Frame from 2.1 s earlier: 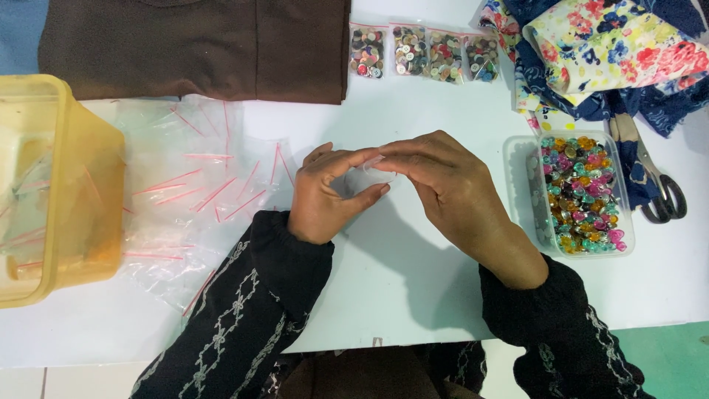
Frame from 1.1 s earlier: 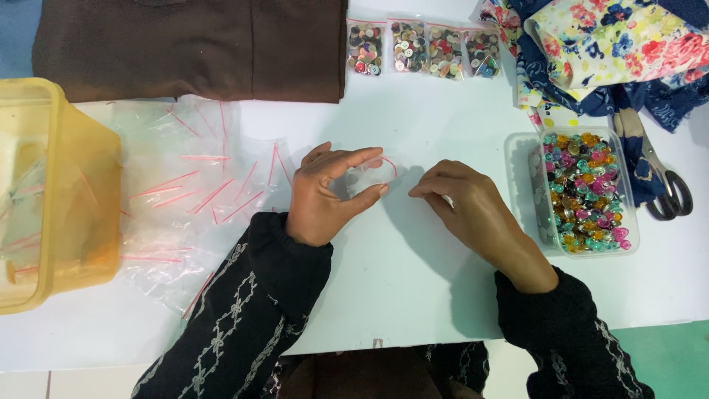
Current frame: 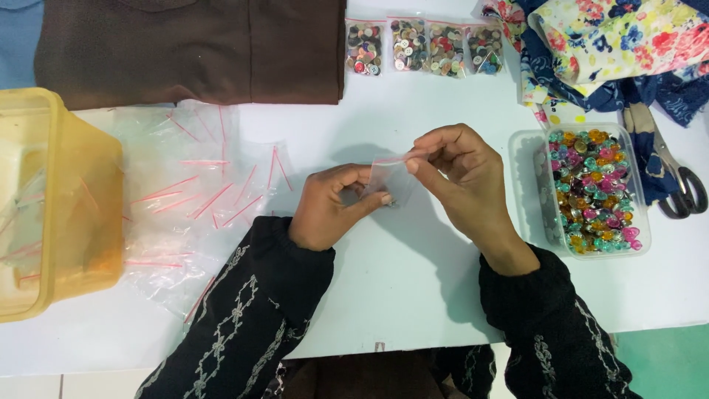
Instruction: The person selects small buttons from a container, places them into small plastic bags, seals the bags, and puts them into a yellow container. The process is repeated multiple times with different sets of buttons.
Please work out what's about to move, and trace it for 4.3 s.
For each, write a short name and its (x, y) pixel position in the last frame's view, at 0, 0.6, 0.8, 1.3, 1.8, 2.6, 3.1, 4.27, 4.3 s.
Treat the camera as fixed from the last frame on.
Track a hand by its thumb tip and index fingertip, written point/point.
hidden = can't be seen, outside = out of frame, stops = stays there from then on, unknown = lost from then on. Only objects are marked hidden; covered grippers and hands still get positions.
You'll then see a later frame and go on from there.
small clear zip bag with silver buttons: (392, 181) (380, 180) (380, 180) (382, 184) (369, 162) (377, 146) (371, 167) (378, 172) (378, 172)
left hand: (393, 198)/(388, 173) (381, 175)/(381, 169) (378, 172)/(379, 169) (376, 174)/(379, 171) (405, 202)/(385, 143) (348, 147)/(368, 166) (376, 181)/(369, 145) stops
right hand: (407, 161)/(417, 146) (387, 175)/(387, 171) (387, 178)/(387, 176) (391, 180)/(390, 182) (408, 164)/(391, 157) (403, 163)/(405, 151) (393, 171)/(396, 143) (381, 192)/(389, 135) (380, 194)/(389, 134)

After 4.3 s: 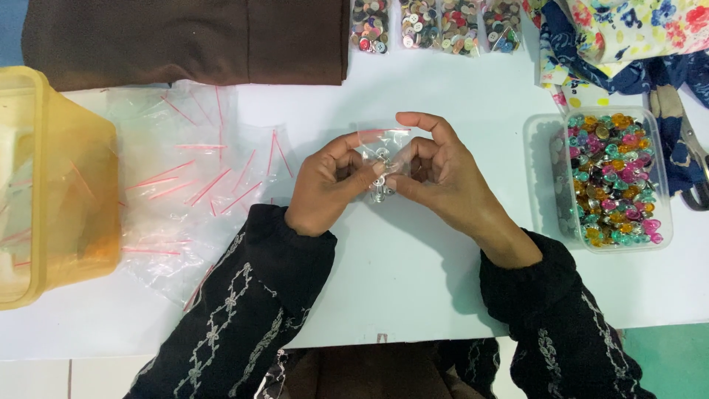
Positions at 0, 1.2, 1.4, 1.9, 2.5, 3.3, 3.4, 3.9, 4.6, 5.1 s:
small clear zip bag with silver buttons: (383, 162) (384, 168) (382, 168) (435, 123) (367, 130) (383, 134) (389, 144) (381, 172) (336, 213) outside
left hand: (381, 167)/(379, 134) (370, 151)/(369, 158) (369, 151)/(368, 159) (374, 156)/(375, 124) (378, 167)/(376, 126) (385, 169)/(376, 142) (364, 150)/(370, 127) (365, 157)/(362, 116) (319, 211)/(313, 154) outside
right hand: (385, 185)/(395, 121) (404, 147)/(396, 163) (403, 148)/(395, 165) (445, 117)/(436, 121) (395, 159)/(401, 127) (401, 163)/(401, 147) (410, 149)/(412, 140) (402, 162)/(392, 166) (346, 192)/(329, 187) outside

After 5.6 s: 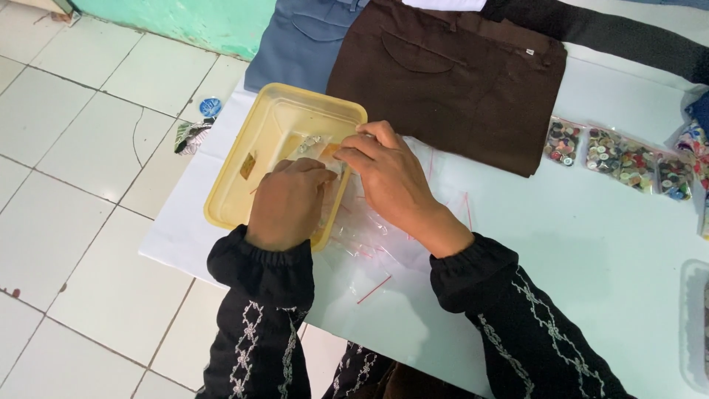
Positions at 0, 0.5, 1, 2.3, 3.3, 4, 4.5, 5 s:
left hand: (320, 184)/(329, 180) (335, 164)/(351, 152) (688, 336)/outside outside outside outside outside outside
right hand: (358, 160)/(339, 158) (394, 215)/(380, 185) outside outside outside outside outside outside

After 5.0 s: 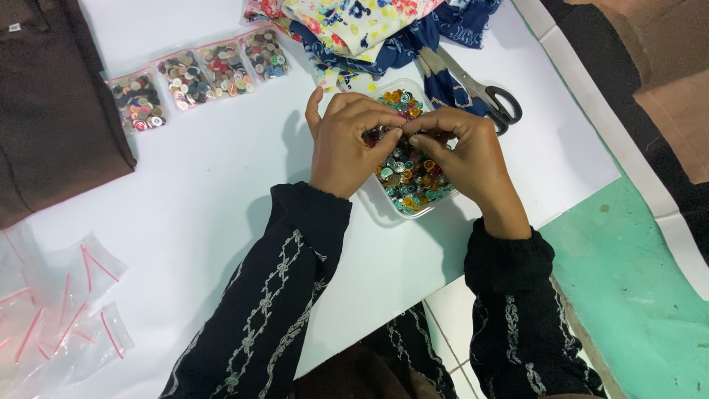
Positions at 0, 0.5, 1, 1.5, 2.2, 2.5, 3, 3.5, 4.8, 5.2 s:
small black-rimmed silver button: hidden hidden (250, 189) (255, 199) (252, 208) stops
small black-rimmed silver button: hidden hidden (264, 192) (265, 199) (260, 216) stops
left hand: (400, 129)/(405, 123) (311, 159)/(312, 157) (246, 198)/(249, 179) (260, 204)/(259, 197) (257, 218)/(248, 201) (262, 217)/(253, 193) (260, 221)/(255, 197) (261, 219)/(255, 189) (412, 164)/(410, 149) (400, 158)/(401, 154)
right hand: (409, 138)/(404, 127) (336, 181)/(325, 176) (266, 200)/(251, 186) (271, 192)/(266, 190) (271, 191)/(260, 184) (268, 199)/(258, 195) (253, 211)/(245, 209) (283, 207)/(270, 194) (425, 133)/(418, 125) (404, 144)/(400, 138)

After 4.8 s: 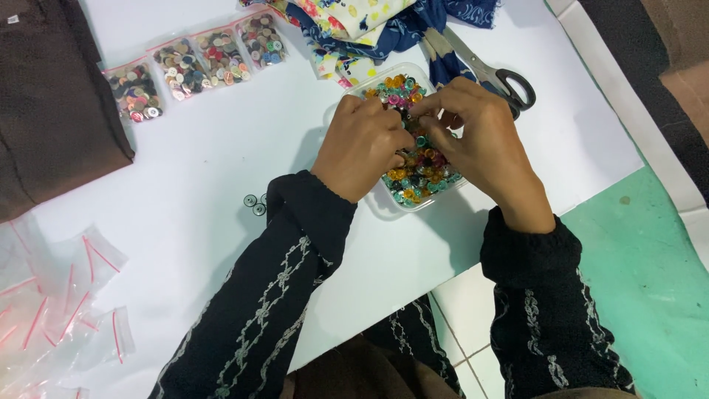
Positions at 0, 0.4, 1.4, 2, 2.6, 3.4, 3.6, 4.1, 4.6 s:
small black-rimmed silver button: (250, 201) (250, 201) (250, 201) (250, 201) (250, 201) (226, 217) (224, 217) (217, 217) (211, 209)
small black-rimmed silver button: (259, 209) (259, 209) (259, 209) (259, 209) (259, 209) (237, 213) stops
small black-rimmed silver button: (265, 199) (265, 199) (265, 199) (265, 199) (265, 199) (247, 213) stops
small black-rimmed silver button: hidden hidden (307, 175) (227, 197) (219, 207) (219, 207) (219, 207) (232, 195) (237, 193)
small black-rimmed silver button: hidden hidden (365, 172) hidden hidden (248, 205) (242, 202) hidden hidden
left hand: (413, 154)/(412, 139) (400, 149)/(400, 144) (250, 177)/(251, 173) (227, 223)/(224, 224) (258, 217)/(238, 189) (241, 217)/(234, 201) (237, 219)/(229, 201) (231, 216)/(221, 203) (222, 207)/(220, 204)
right hand: (426, 122)/(418, 113) (405, 134)/(400, 126) (325, 170)/(318, 164) (249, 190)/(244, 187) (256, 189)/(250, 188) (248, 206)/(243, 198) (250, 199)/(241, 195) (252, 201)/(241, 200) (250, 211)/(243, 207)

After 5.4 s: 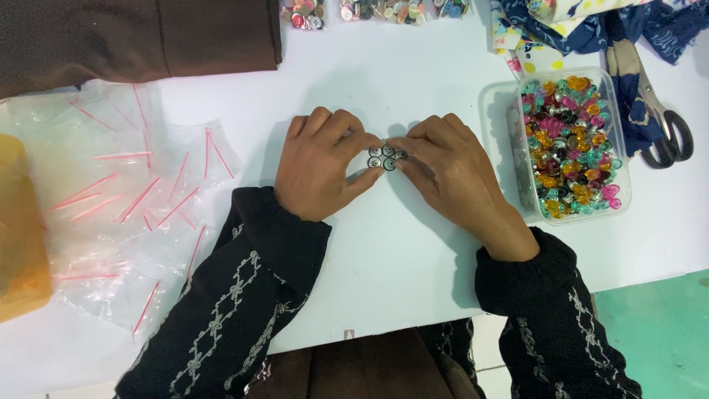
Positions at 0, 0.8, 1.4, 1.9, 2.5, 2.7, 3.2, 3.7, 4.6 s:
small black-rimmed silver button: hidden (352, 157) (359, 158) (359, 160) (359, 160) (359, 160) (359, 160) (363, 153) (372, 152)
small black-rimmed silver button: (374, 152) (374, 151) (376, 150) (374, 151) (389, 146) (389, 146) (389, 146) (389, 146) (382, 147)
small black-rimmed silver button: (400, 154) (407, 158) (409, 152) hidden hidden hidden hidden (416, 152) (404, 153)
left hand: (378, 165)/(377, 146) (360, 159)/(363, 154) (365, 159)/(372, 151) (362, 159)/(372, 150) (360, 160)/(372, 140) (361, 159)/(372, 141) (363, 164)/(373, 142) (367, 156)/(376, 136) (383, 166)/(386, 139)
right hand: (398, 156)/(394, 143) (403, 161)/(401, 154) (404, 153)/(400, 145) (400, 153)/(391, 147) (394, 166)/(389, 160) (398, 161)/(394, 158) (394, 162)/(384, 156) (411, 157)/(408, 140) (399, 158)/(394, 139)

